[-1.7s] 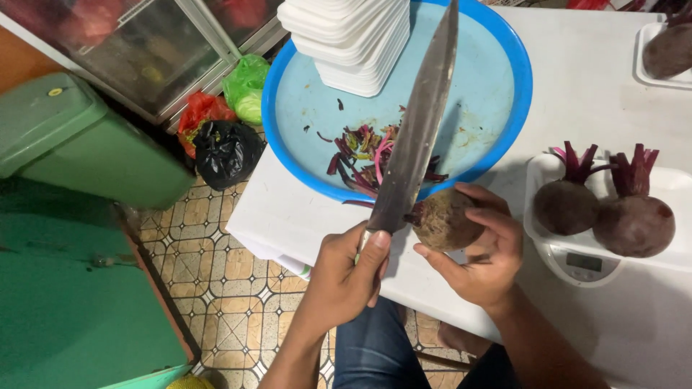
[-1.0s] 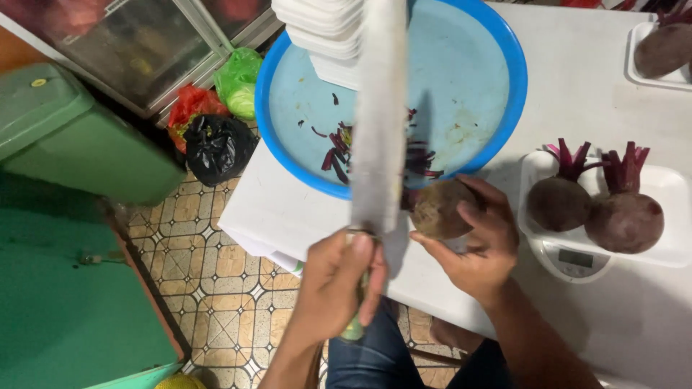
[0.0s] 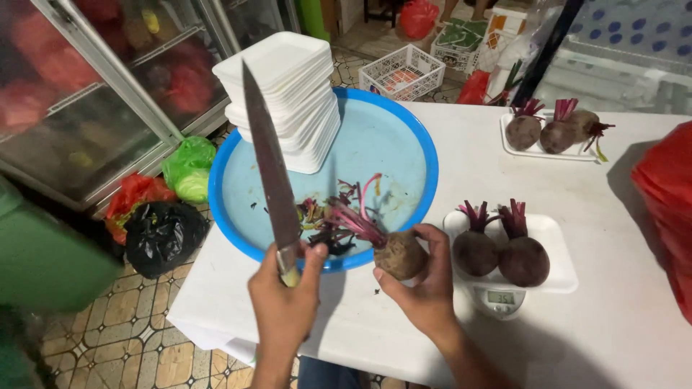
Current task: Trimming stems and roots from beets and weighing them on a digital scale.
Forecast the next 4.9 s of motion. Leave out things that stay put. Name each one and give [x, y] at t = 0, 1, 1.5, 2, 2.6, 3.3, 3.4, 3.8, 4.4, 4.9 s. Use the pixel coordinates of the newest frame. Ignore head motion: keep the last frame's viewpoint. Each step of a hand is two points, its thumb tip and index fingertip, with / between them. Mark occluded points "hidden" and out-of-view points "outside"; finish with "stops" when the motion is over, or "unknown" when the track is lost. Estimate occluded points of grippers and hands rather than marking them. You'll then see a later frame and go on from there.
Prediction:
large knife with green handle: [280, 205] [311, 227] [301, 227] [315, 235] [342, 230] [343, 222] [343, 222] [338, 219] [337, 223] [324, 239]
rough brownish beet: [400, 255] [380, 187] [373, 188] [386, 195] [394, 188] [403, 181] stops
left hand: [325, 253]/[310, 250] [312, 266]/[310, 268] [295, 271]/[285, 251] [317, 312]/[298, 260] [333, 283]/[324, 246] [327, 267]/[328, 236] [325, 262]/[328, 236] [319, 261]/[321, 244] [320, 263]/[324, 250] [294, 285]/[304, 262]
right hand: [377, 271]/[409, 233] [367, 200]/[369, 196] [365, 193]/[343, 178] [364, 211]/[360, 200] [363, 206]/[377, 203] stops

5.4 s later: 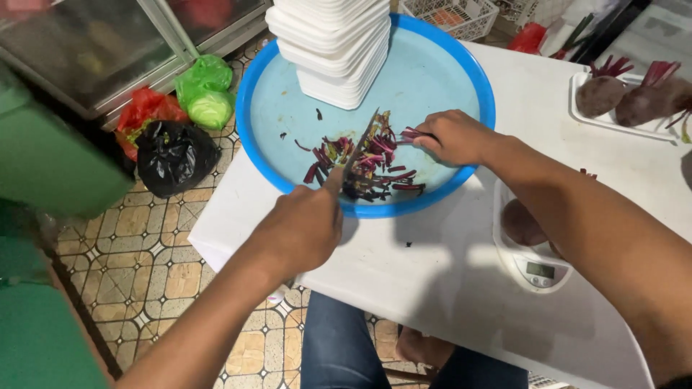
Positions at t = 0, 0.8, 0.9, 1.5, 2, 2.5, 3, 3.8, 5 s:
rough brownish beet: [430, 138] [507, 135] [555, 167] outside [646, 218] [627, 214] [625, 220] stops
left hand: [338, 208]/[338, 182] [445, 144]/[436, 105] [529, 152]/[523, 102] [569, 212]/[560, 171] [562, 236]/[549, 182] [563, 237]/[550, 183] [567, 238]/[551, 184] [572, 245]/[555, 186] [567, 235]/[547, 183]
right hand: [418, 139]/[423, 144] [502, 164]/[493, 108] [551, 195]/[538, 129] [671, 219]/outside [665, 213]/[667, 196] [636, 210]/[639, 185] [656, 220]/[645, 198] [674, 221]/[668, 193] outside

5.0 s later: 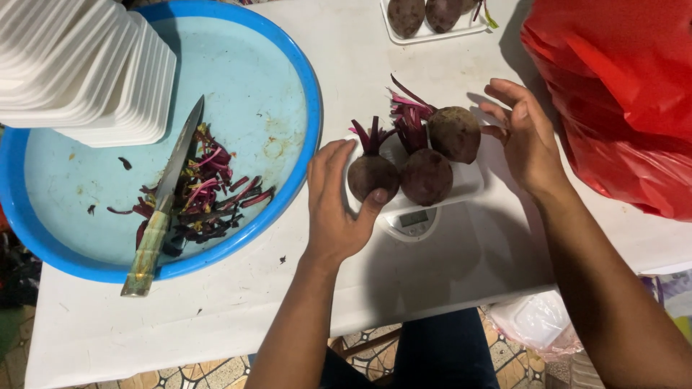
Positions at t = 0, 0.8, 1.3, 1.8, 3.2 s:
rough brownish beet: [454, 134] [454, 134] [454, 134] [454, 131] [494, 46]
small dark beet: [373, 178] [373, 178] [373, 178] [377, 175] [422, 80]
round dark purple beet: [426, 176] [426, 176] [426, 176] [426, 176] [465, 80]
white foam tray: [414, 173] [414, 173] [414, 173] [414, 173] [455, 75]
left hand: [386, 193]/[353, 143] [396, 197]/[356, 147] [377, 201]/[340, 142] [404, 169]/[358, 137] [437, 96]/[409, 63]
right hand: [523, 102]/[496, 80] [489, 118]/[485, 92] [527, 125]/[505, 101] [470, 130]/[477, 107] [489, 55]/[514, 29]

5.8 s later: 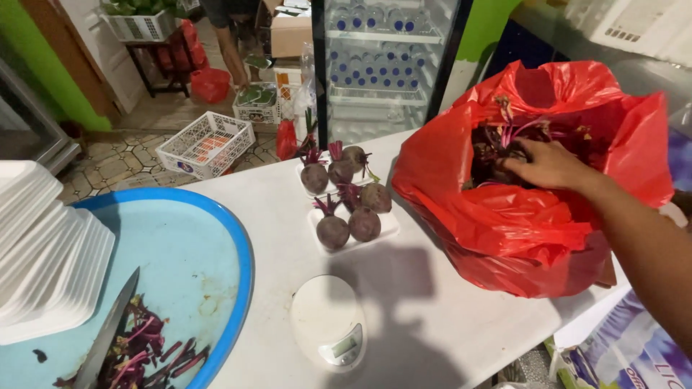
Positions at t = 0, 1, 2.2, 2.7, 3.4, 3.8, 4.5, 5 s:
beet with long pink stems: [510, 164] [548, 161] [190, 356] [200, 345] [199, 350] [215, 331] [210, 331] [193, 342]
right hand: [503, 161]/[507, 145] [513, 173]/[579, 137] [187, 367]/[191, 329] [193, 368]/[202, 319] [190, 357]/[209, 316] [188, 348]/[217, 299] [208, 349]/[214, 306] [202, 334]/[208, 302]

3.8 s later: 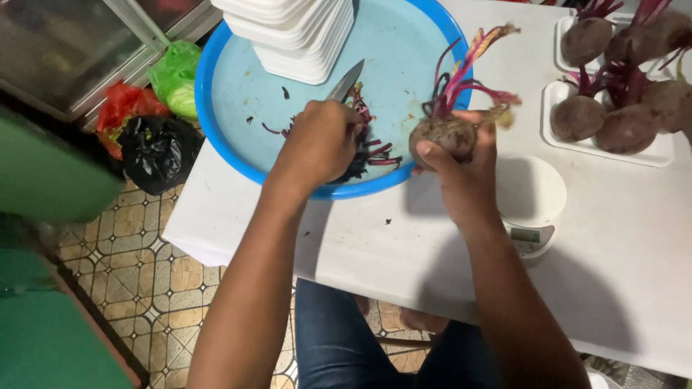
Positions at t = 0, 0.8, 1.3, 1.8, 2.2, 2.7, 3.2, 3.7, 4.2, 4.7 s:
beet with long pink stems: [443, 142] [432, 141] [424, 140] [432, 149] [429, 142] [448, 99] [439, 40] [449, 33] [449, 49] [422, 57]
left hand: [352, 129]/[363, 128] [405, 120]/[393, 140] [390, 126]/[404, 127] [381, 107]/[392, 79] [349, 115]/[368, 97] [383, 123]/[385, 115] [402, 83]/[408, 76] [384, 35]/[381, 25] [397, 56]/[400, 75] [371, 68]/[376, 92]
right hand: [417, 142]/[458, 113] [416, 157]/[435, 122] [422, 140]/[435, 115] [460, 131]/[436, 133] [424, 142]/[431, 113] [423, 123]/[429, 71] [422, 66]/[418, 22] [439, 33]/outside [438, 44]/[447, 19] [410, 43]/[420, 33]

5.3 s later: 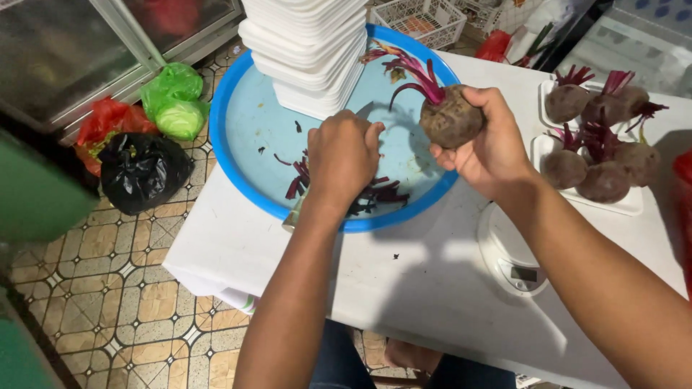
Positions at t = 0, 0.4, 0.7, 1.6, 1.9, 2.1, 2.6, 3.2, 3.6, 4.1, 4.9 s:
large knife with green handle: [293, 217] [293, 217] [293, 217] [293, 217] [293, 217] [293, 217] [350, 133] [325, 151] [364, 183] [386, 180] [382, 184]
beet with long pink stems: [452, 117] [448, 133] [454, 129] [464, 128] [466, 126] [455, 123] [451, 133] [437, 138] [423, 140] stops
left hand: [376, 128]/[374, 138] [424, 111]/[415, 105] [422, 121]/[424, 129] [413, 114]/[414, 128] [430, 114]/[422, 121] [419, 138]/[416, 126] [347, 173]/[345, 157] [312, 188]/[299, 165] [359, 238]/[347, 199] [382, 238]/[368, 199] [366, 244]/[369, 211]
right hand: [463, 85]/[443, 99] [459, 101]/[433, 124] [467, 95]/[444, 117] [448, 150]/[461, 100] [449, 153]/[460, 99] [444, 151]/[448, 103] [443, 164]/[437, 116] [413, 145]/[418, 141] [399, 151]/[413, 149] [399, 150]/[412, 154] [400, 149]/[414, 155]

